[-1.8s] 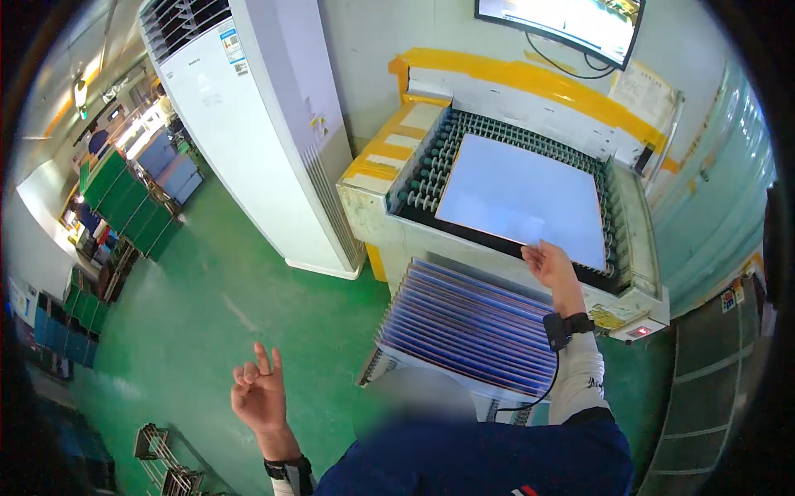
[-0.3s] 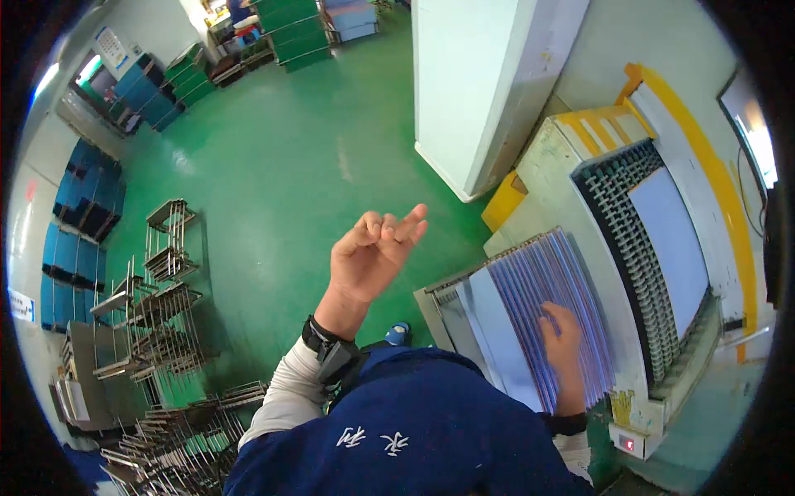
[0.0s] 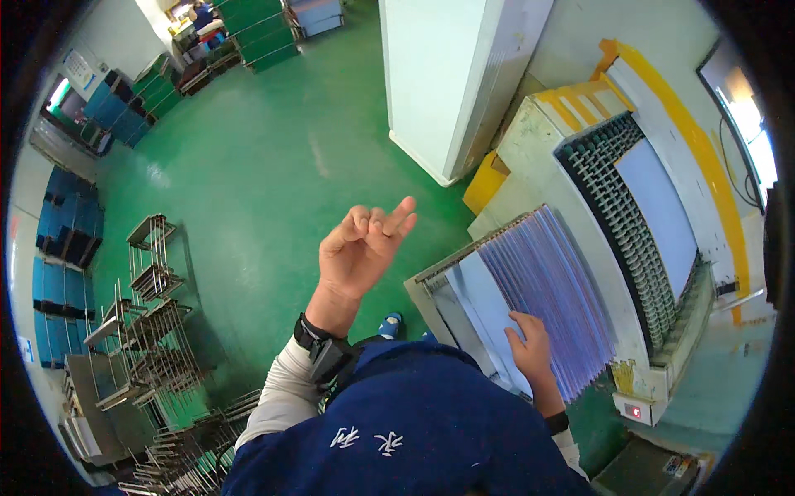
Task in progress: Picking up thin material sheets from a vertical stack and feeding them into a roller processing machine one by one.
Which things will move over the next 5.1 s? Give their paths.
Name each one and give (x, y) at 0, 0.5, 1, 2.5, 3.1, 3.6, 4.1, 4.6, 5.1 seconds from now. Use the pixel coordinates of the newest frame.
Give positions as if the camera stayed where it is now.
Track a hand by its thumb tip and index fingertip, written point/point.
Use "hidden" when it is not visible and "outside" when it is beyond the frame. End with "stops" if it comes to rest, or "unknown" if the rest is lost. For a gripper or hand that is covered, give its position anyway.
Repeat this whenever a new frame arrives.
light blue copper-edged sheet: (487, 316) (493, 315) (487, 314) (488, 316) (612, 292) (657, 255) (653, 250) (658, 236) (657, 215)
left hand: (361, 225)/(360, 229) (343, 224)/(340, 229) (341, 229)/(339, 232) (337, 229)/(333, 234) (380, 215)/(375, 216) (379, 223)/(374, 224) (373, 241)/(367, 241) (392, 243)/(390, 245) (394, 241)/(391, 242)
right hand: (509, 332)/(515, 317) (506, 335)/(514, 319) (503, 334)/(513, 317) (518, 340)/(527, 341) (651, 370)/(655, 358) (653, 328)/(653, 321) (639, 293)/(638, 292) (643, 272)/(632, 267) (555, 293)/(548, 292)

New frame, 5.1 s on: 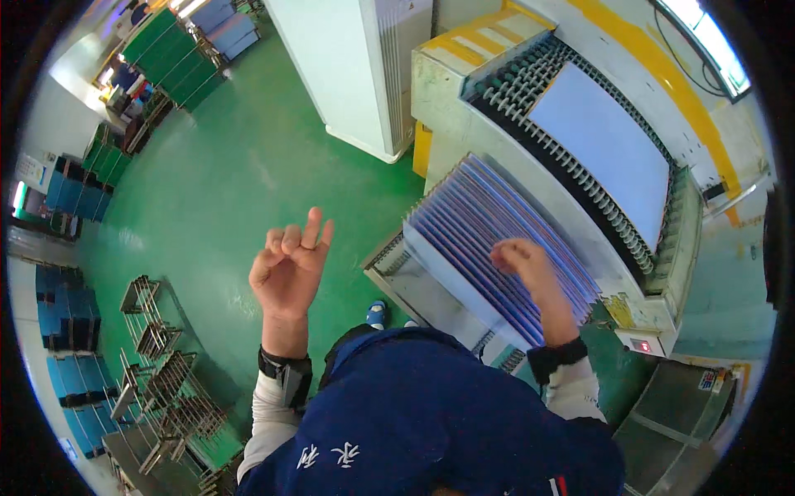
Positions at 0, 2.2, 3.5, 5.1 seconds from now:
light blue copper-edged sheet: (462, 289) (431, 289) (425, 293) (595, 177)
left hand: (277, 251)/(273, 254) (224, 265)/(222, 230) (202, 270)/(203, 282) (243, 240)/(236, 246)
right hand: (504, 248)/(498, 249) (482, 289)/(498, 283) (485, 289)/(498, 281) (601, 242)/(600, 238)

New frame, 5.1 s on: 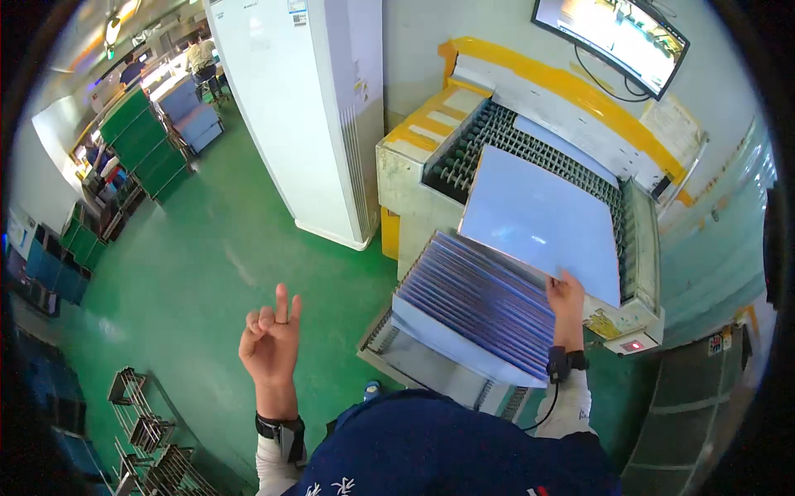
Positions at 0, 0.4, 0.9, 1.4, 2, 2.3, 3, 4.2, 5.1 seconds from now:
light blue copper-edged sheet: (544, 221) (552, 198) (545, 195) (507, 191) stops
light blue copper-edged sheet: (460, 350) (460, 350) (460, 350) (460, 350) (460, 350) (434, 340) (442, 343) stops
left hand: (259, 325)/(254, 331) (268, 323)/(263, 329) (271, 319)/(268, 324) (275, 325)/(270, 333) (275, 326)/(269, 334) (263, 329)/(260, 341) (245, 338)/(243, 352) (241, 352)/(239, 363) (234, 354)/(237, 368)
right hand: (565, 272)/(564, 269) (559, 248)/(551, 249) (560, 238)/(547, 240) (513, 272)/(507, 278) (469, 347)/(470, 333) (468, 351)/(474, 331) (470, 345)/(480, 337) stops

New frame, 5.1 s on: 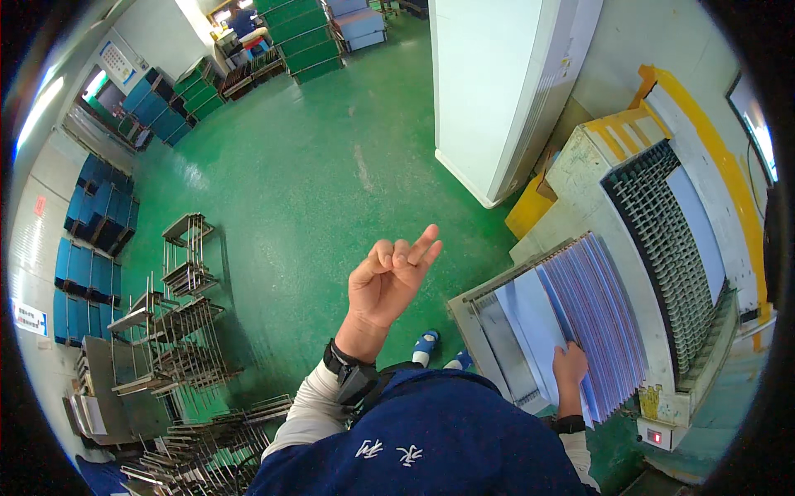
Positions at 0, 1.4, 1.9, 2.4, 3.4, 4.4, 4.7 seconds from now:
light blue copper-edged sheet: (534, 335) (534, 334) (559, 334) (670, 291) (688, 264) (699, 245) (695, 235)
left hand: (385, 252)/(381, 270) (392, 256)/(388, 269) (411, 240)/(407, 252) (448, 231)/(443, 239) (424, 244)/(417, 248) (437, 252)/(434, 258) (435, 254)/(430, 260)
right hand: (559, 348)/(568, 346) (559, 350)/(569, 346) (597, 357)/(613, 350) (685, 385)/(679, 378) (673, 300)/(671, 299) (663, 269)/(671, 261) (658, 270)/(665, 262)

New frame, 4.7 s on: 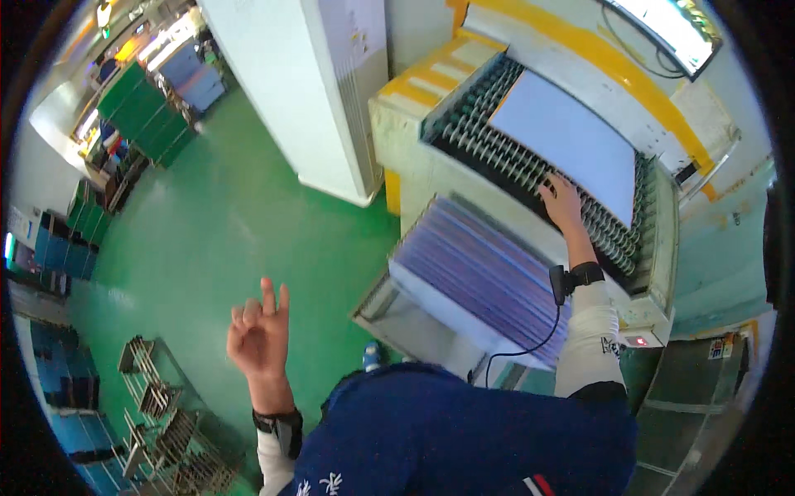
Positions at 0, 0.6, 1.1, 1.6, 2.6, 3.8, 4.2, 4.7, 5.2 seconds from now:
light blue copper-edged sheet: (457, 319) (457, 319) (441, 309) (446, 311) (448, 307) (577, 209) (569, 201) (565, 191) (571, 167)
left hand: (242, 320)/(238, 328) (243, 307)/(239, 313) (226, 315)/(222, 322) (210, 330)/(208, 338) (201, 335)/(199, 344) (256, 303)/(255, 315) (254, 318)/(249, 322) (248, 315)/(244, 321) (256, 310)/(252, 314)
right hand: (541, 188)/(548, 175) (467, 328)/(468, 313) (468, 319)/(471, 307) (470, 318)/(477, 303) (476, 301)/(485, 299) (638, 293)/(629, 279) (590, 268)/(592, 271) (575, 248)/(571, 248) (566, 213)/(555, 212)

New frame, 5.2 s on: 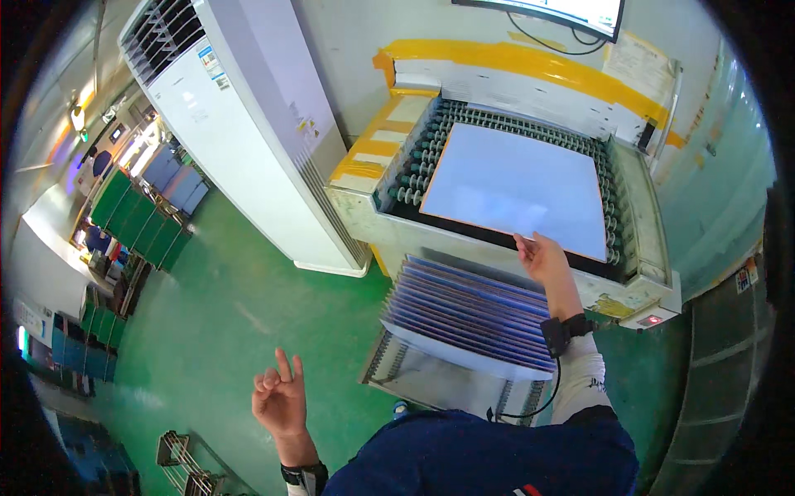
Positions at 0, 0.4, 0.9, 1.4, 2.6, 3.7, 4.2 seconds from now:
light blue copper-edged sheet: (519, 188) (499, 167) stops
left hand: (264, 388)/(261, 391) (266, 384)/(263, 389) (262, 382)/(262, 388) (264, 384)/(259, 390) (223, 408)/(223, 417) (210, 416)/(209, 424) (288, 413)/(293, 422)
right hand: (535, 231)/(524, 234) (529, 216)/(518, 224) (497, 259)/(488, 263) (464, 350)/(463, 339) (465, 352)/(466, 335) (478, 343)/(487, 331) (470, 349)/(479, 337)

